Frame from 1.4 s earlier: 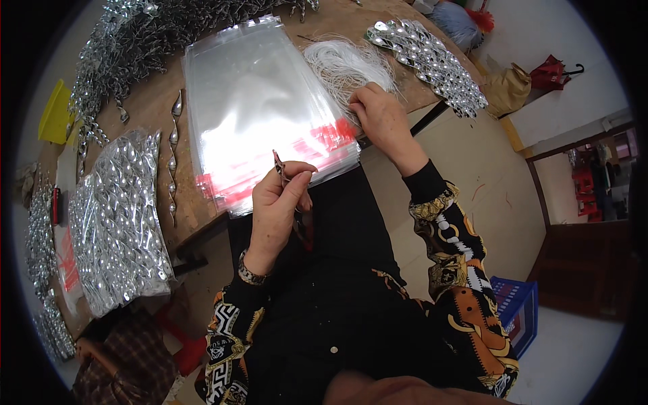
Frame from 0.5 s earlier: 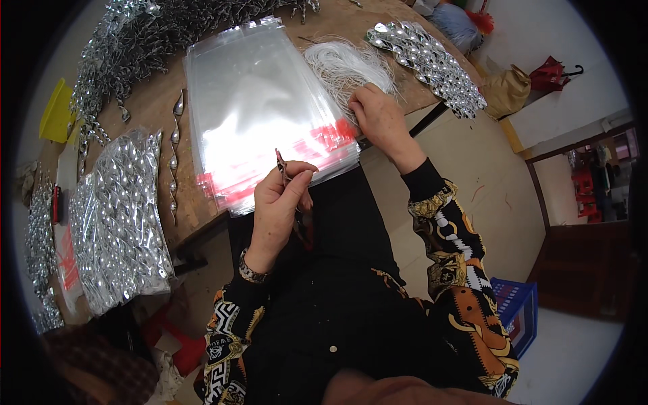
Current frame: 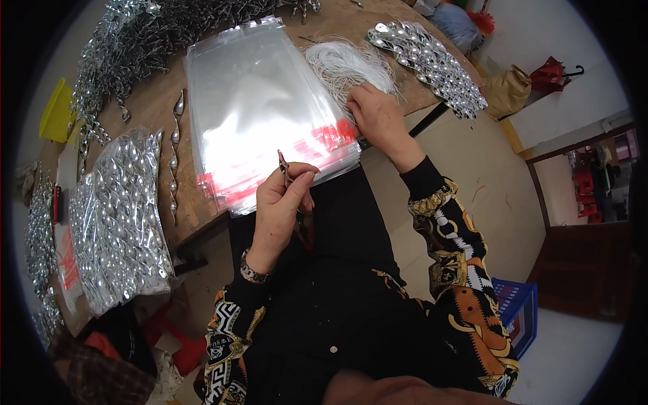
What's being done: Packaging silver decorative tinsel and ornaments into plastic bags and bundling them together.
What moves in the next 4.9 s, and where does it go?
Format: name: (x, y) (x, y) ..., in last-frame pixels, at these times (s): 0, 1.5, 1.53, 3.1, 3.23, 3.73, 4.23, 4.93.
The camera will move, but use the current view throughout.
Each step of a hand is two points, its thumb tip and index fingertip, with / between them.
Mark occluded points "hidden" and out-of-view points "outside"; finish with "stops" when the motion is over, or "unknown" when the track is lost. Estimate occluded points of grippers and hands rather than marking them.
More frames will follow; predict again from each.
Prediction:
silver spiral ornament: (298, 208) (300, 200) (300, 200) (309, 188) (303, 189) (308, 177) (267, 189) (258, 181)
single white string: hidden (362, 92) (362, 92) (335, 127) (341, 128) (338, 172) (361, 173) (368, 163)
left hand: (307, 175)/(315, 170) (310, 165)/(320, 162) (309, 166)/(319, 162) (323, 156)/(331, 158) (320, 157)/(324, 162) (331, 175)/(337, 179) (254, 151)/(268, 150) (144, 193)/(159, 186)
right hand: (351, 102)/(352, 100) (372, 73)/(367, 80) (372, 72)/(367, 79) (342, 128)/(337, 132) (350, 131)/(344, 129) (340, 173)/(325, 151) (363, 176)/(363, 176) (379, 166)/(377, 171)

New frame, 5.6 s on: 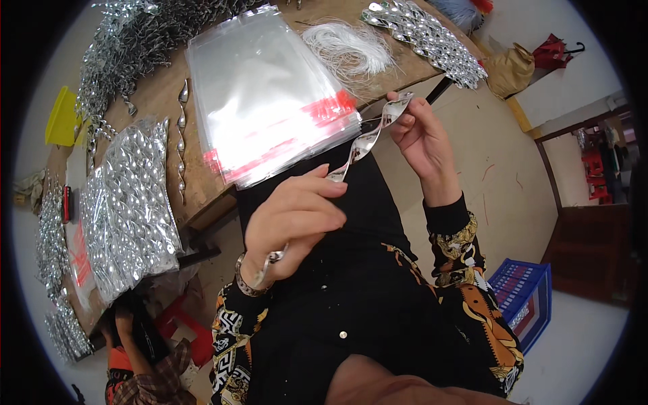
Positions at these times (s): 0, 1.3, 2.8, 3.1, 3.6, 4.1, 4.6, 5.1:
silver spiral ornament: (338, 174) (344, 127) (350, 130) (353, 133) (350, 143) (350, 152) (353, 157) (353, 163)
single white string: (386, 104) (347, 136) (346, 131) (349, 132) (358, 133) (360, 141) (359, 158) (356, 163)
left hand: (325, 235)/(335, 225) (327, 137)/(335, 117) (338, 147)/(344, 124) (341, 149)/(348, 129) (344, 155)/(352, 137) (342, 161)/(353, 146) (342, 154)/(352, 148) (342, 161)/(349, 157)
right hand: (414, 100)/(409, 101) (374, 118)/(370, 118) (362, 129)/(363, 135) (365, 129)/(366, 133) (372, 130)/(370, 130) (371, 141)/(368, 138) (369, 154)/(367, 152) (365, 159)/(363, 157)

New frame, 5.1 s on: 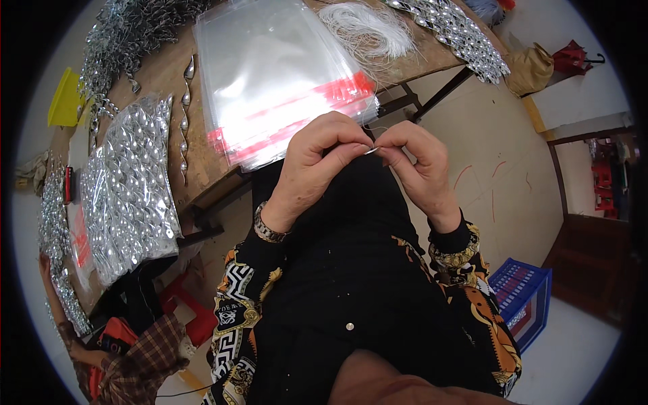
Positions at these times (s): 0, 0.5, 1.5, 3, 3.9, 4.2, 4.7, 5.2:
silver spiral ornament: (369, 151) (352, 147) (315, 169) (314, 180) (312, 187) stops
single white string: (372, 151) (359, 146) (342, 142) (336, 137) (337, 126) (347, 126) (341, 127) (343, 122)
left hand: (357, 148)/(364, 145) (343, 137)/(347, 138) (275, 104)/(287, 102) (314, 111)/(322, 105) (330, 124)/(332, 114) (336, 132)/(342, 133) (327, 125)/(335, 123) (334, 127)/(341, 126)
right hand: (381, 147)/(379, 146) (373, 144)/(370, 140) (417, 152)/(409, 148) (352, 125)/(351, 119) (342, 125)/(340, 126) (355, 116)/(350, 110) (339, 137)/(327, 102) (338, 140)/(326, 106)

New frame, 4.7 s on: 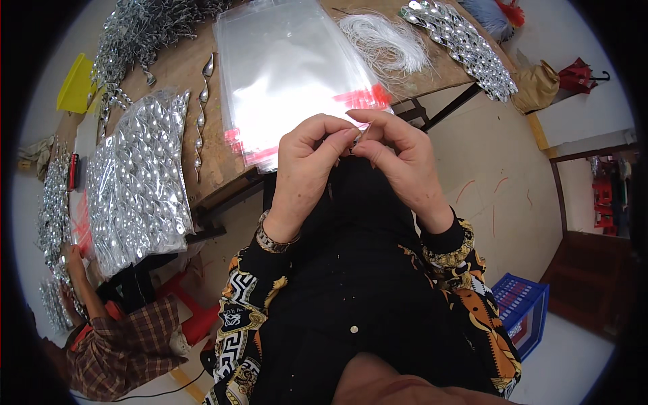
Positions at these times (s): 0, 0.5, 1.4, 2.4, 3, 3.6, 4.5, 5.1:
single white string: (360, 136) (363, 131) (362, 137) (372, 133) (373, 126) (381, 136) (375, 152) (383, 145)
left hand: (348, 133)/(356, 131) (354, 135)/(361, 136) (353, 137)/(359, 137) (363, 140)/(367, 136) (359, 133)/(365, 129) (370, 141)/(377, 137) (370, 138)/(379, 142) (373, 149)/(382, 153)
right hand: (358, 146)/(349, 112) (357, 149)/(348, 115) (374, 139)/(360, 111) (383, 131)/(385, 129) (406, 117)/(402, 120) (393, 151)/(394, 149) (389, 159)/(390, 153) (395, 144)/(392, 144)

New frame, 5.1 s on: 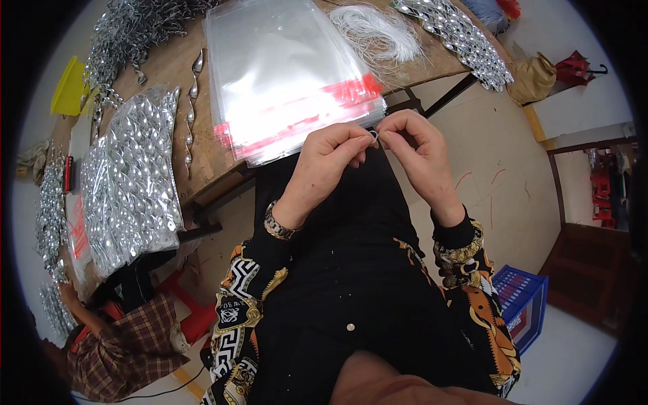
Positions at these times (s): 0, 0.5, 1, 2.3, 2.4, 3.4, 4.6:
single white string: (375, 136) (375, 138) (367, 129) (371, 133) (370, 133) (375, 136) (405, 127)
left hand: (364, 139)/(373, 144) (369, 143)/(376, 149) (364, 138)/(372, 143) (366, 141)/(369, 140) (364, 140)/(368, 140) (363, 139)/(372, 144) (367, 150)/(373, 157)
right hand: (387, 134)/(383, 134) (381, 135)/(381, 134) (390, 135)/(388, 131) (379, 136)/(381, 133) (378, 136)/(381, 133) (385, 128)/(379, 127) (459, 90)/(456, 88)

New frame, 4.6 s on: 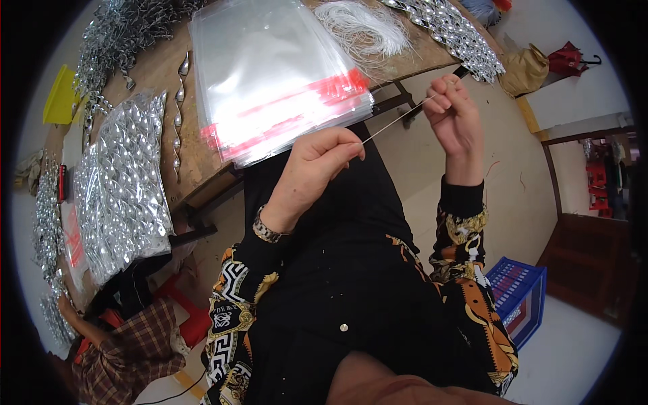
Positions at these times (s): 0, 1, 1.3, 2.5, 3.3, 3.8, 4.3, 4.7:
silver spiral ornament: hidden hidden hidden (354, 142) (457, 38) (456, 20) (460, 23) (469, 20)
single white string: (393, 122) (374, 136) (386, 134) (299, 72) hidden hidden hidden hidden
left hand: (354, 146)/(361, 154) (355, 141)/(364, 148) (352, 144)/(361, 153) (277, 59)/(300, 42) (328, 50)/(332, 31) (320, 87)/(331, 79) (336, 75)/(347, 70) (393, 53)/(402, 42)
right hand: (448, 82)/(444, 80) (392, 133)/(387, 122) (417, 121)/(419, 123) (365, 146)/(356, 132) (471, 63)/(472, 63) (468, 29)/(472, 31) (465, 32)/(469, 31) (489, 60)/(490, 56)

